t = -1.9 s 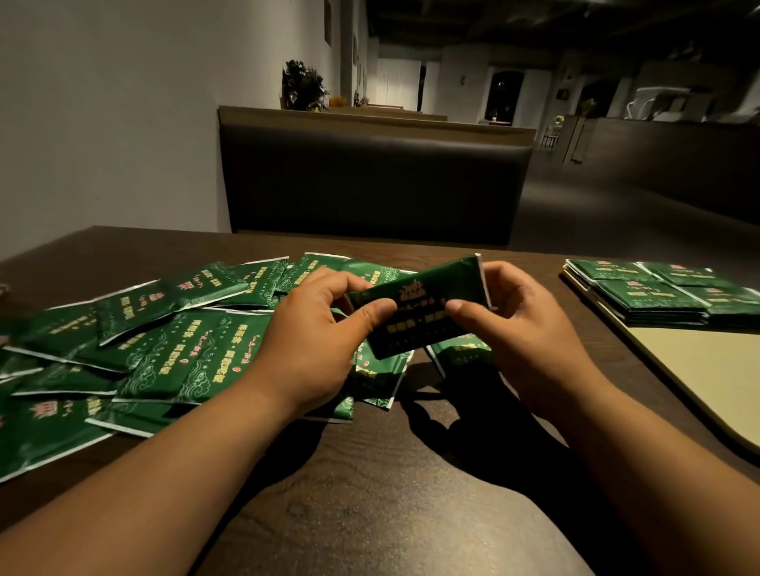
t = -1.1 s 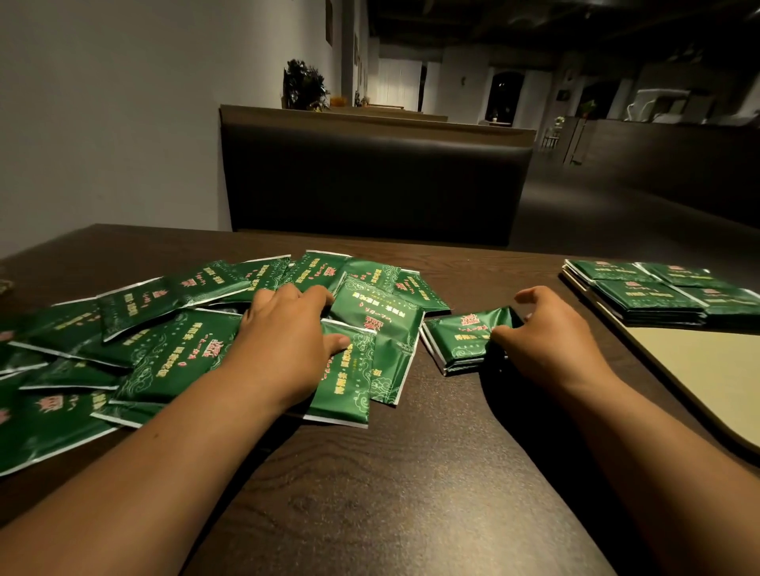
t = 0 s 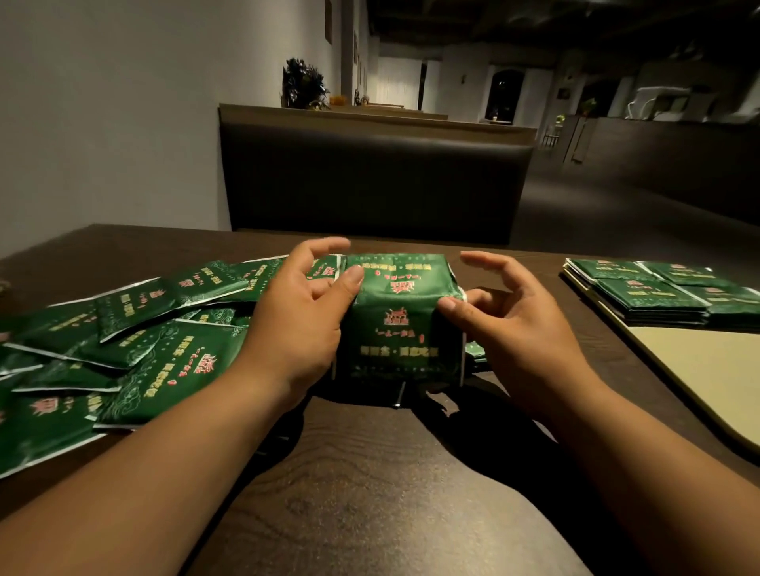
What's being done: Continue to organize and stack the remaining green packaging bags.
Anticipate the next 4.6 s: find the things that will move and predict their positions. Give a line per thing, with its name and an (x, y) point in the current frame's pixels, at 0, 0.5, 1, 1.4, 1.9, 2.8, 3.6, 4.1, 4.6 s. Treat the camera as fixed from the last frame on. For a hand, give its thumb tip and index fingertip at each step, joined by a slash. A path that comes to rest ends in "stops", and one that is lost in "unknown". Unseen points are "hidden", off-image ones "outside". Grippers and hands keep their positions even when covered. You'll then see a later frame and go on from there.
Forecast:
green packaging bag: (398, 315) (411, 310) (467, 295) (479, 334) (476, 327) hidden hidden hidden hidden
stack of green packaging bags: hidden hidden hidden hidden hidden (486, 321) (487, 325) (538, 358) (613, 363)
left hand: (354, 269)/(352, 249) (381, 295)/(373, 293) (426, 283)/(404, 250) (454, 318)/(429, 291) (449, 320)/(428, 303) (480, 341)/(455, 303) (476, 333)/(455, 312) (511, 368)/(491, 332) (578, 350)/(548, 333)
right hand: (444, 305)/(459, 255) (460, 286)/(477, 251) (506, 281)/(503, 283) (508, 321)/(521, 333) (503, 315)/(519, 300) (503, 341)/(499, 307) (510, 320)/(510, 313) (553, 355)/(559, 348) (642, 354)/(633, 345)

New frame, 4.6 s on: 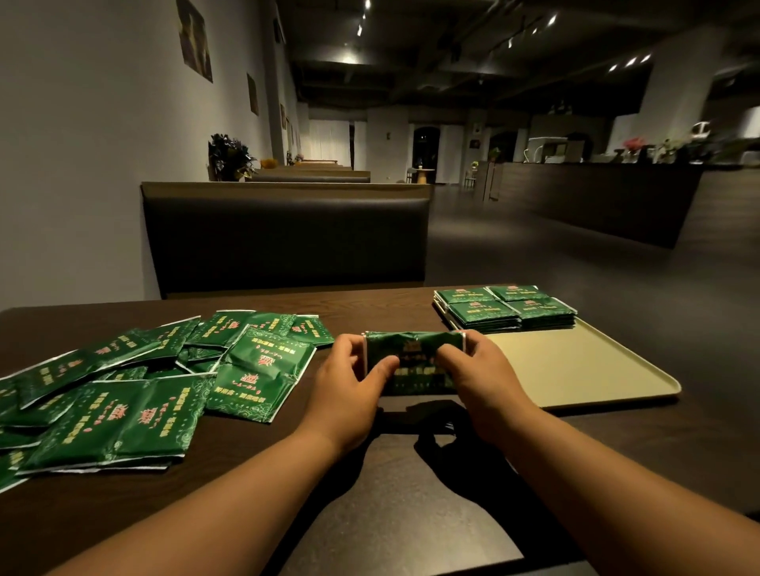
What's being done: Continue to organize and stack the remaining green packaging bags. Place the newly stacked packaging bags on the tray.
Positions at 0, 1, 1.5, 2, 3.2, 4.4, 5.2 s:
stack of green packaging bags: (413, 361) (498, 338) (496, 337) (495, 335) (484, 336) stops
green packaging bag: (259, 374) (259, 374) (259, 374) (259, 374) (285, 378) (273, 350) (308, 370)
left hand: (391, 356)/(375, 347) (482, 339)/(469, 322) (480, 344)/(475, 326) (463, 337)/(468, 327) (288, 368)/(257, 341) (272, 335)/(267, 334) (267, 384)/(258, 370)
right hand: (436, 353)/(434, 348) (518, 331)/(523, 332) (511, 327)/(524, 343) (508, 305)/(534, 302) (314, 368)/(332, 358) (330, 316)/(338, 306) (350, 355)/(362, 335)

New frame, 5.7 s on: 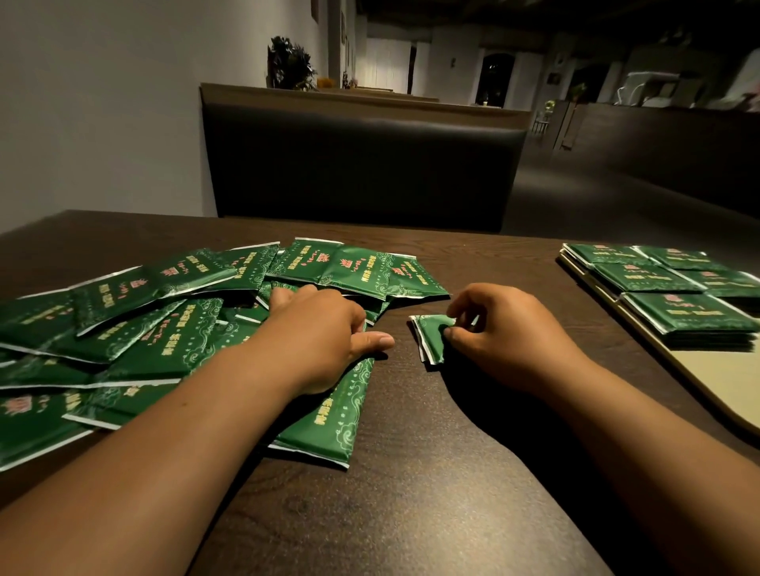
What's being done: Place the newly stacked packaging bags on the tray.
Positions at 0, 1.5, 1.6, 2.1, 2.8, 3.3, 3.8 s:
green packaging bag: (252, 318) (430, 320) (429, 315) (443, 280) (434, 322) (441, 321) (441, 321)
green packaging bag: (331, 266) (331, 266) (331, 266) (331, 266) (352, 293) (353, 285) (371, 280)
left hand: (397, 331)/(343, 345) (411, 327)/(412, 271) (392, 307)/(406, 279) (357, 265)/(354, 245) (350, 288)/(309, 266) (350, 290)/(316, 227) (329, 225)/(301, 207)
right hand: (445, 326)/(446, 315) (475, 265)/(484, 252) (473, 264)/(476, 259) (472, 265)/(486, 258) (443, 306)/(456, 286) (442, 328)/(443, 304) (439, 279)/(461, 243)

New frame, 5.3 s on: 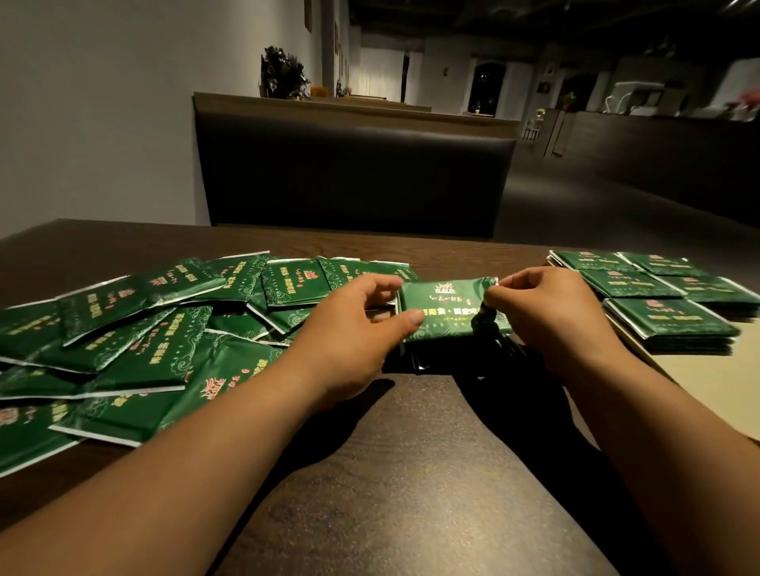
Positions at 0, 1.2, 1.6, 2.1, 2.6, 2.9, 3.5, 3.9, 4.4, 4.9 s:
stack of green packaging bags: hidden (422, 299) (424, 318) (424, 318) (424, 320) (453, 341) (536, 401) outside outside outside
left hand: (420, 313)/(410, 279) (395, 311)/(382, 269) (414, 336)/(393, 280) (407, 329)/(395, 304) (407, 326)/(395, 301) (414, 344)/(408, 309) (493, 393)/(477, 364) (726, 362)/(691, 354) (690, 329)/(640, 301) (668, 336)/(632, 298)
right hand: (485, 294)/(487, 302) (461, 296)/(468, 254) (447, 337)/(444, 290) (444, 336)/(443, 293) (442, 336)/(443, 311) (468, 356)/(469, 332) (551, 392)/(554, 364) outside outside outside

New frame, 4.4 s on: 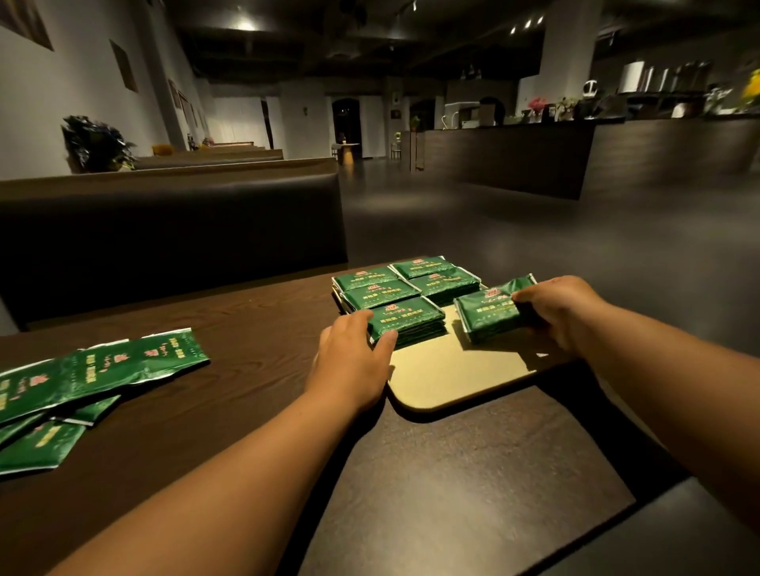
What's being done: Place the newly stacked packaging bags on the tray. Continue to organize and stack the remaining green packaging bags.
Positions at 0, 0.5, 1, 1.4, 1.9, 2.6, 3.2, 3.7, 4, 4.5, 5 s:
stack of green packaging bags: (496, 309) (462, 301) (460, 302) (443, 303) (443, 303) hidden hidden hidden hidden hidden hidden
green packaging bag: (140, 359) (140, 359) (140, 359) (140, 359) (140, 359) (128, 361) (114, 405) (78, 383) (86, 399) (76, 386) (93, 452)
left hand: (393, 327)/(371, 310) (391, 334)/(369, 308) (393, 334)/(369, 307) (344, 327)/(336, 312) (55, 438)/(58, 418) (78, 387)/(69, 345) (87, 420)/(59, 364) (24, 376)/(12, 342) (36, 385)/(35, 352) (40, 373)/(45, 377) (50, 411)/(19, 373)
right hand: (508, 299)/(514, 304) (476, 290)/(492, 299) (470, 282)/(492, 276) (431, 273)/(451, 276) (171, 368)/(189, 380) (140, 364)/(149, 377) (139, 378)/(141, 385) (111, 365)/(131, 345) (140, 354)/(147, 320) (120, 371)/(120, 354) (132, 411)/(145, 374)

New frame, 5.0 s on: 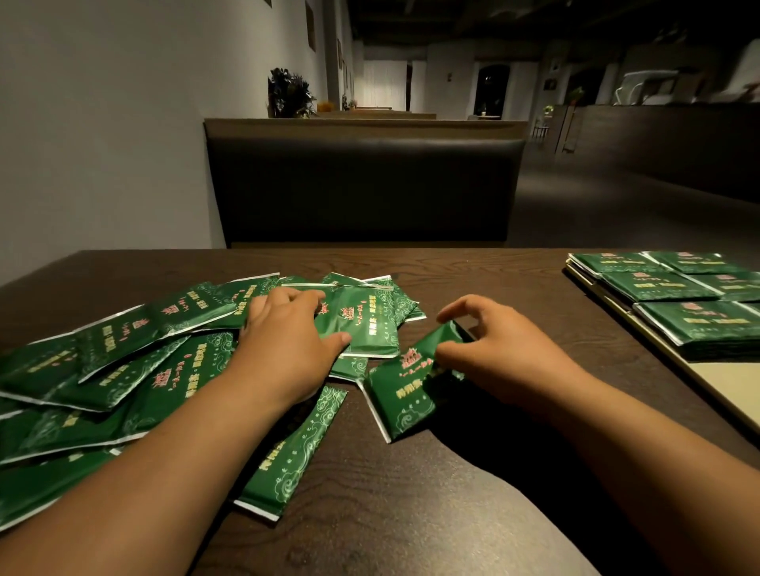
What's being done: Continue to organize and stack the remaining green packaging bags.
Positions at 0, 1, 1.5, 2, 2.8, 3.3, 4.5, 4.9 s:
green packaging bag: (416, 382) (385, 428) stops
green packaging bag: (354, 318) (343, 298) (372, 301) (417, 320) (418, 379) (407, 395) stops
green packaging bag: hidden hidden hidden hidden (326, 309) (353, 330) (359, 323) (394, 305)
left hand: (349, 328)/(319, 286) (335, 286)/(291, 233) (338, 255)/(308, 235) (390, 314)/(381, 276) (338, 314)/(337, 303) (350, 329)/(303, 293) (329, 293)/(322, 270) (351, 273)/(348, 249)
right hand: (432, 351)/(433, 316) (417, 349)/(423, 333) (428, 305)/(438, 268) (469, 272)/(486, 252) (440, 347)/(453, 314) (419, 362)/(424, 333) (421, 354)/(430, 329) (450, 290)/(459, 258)

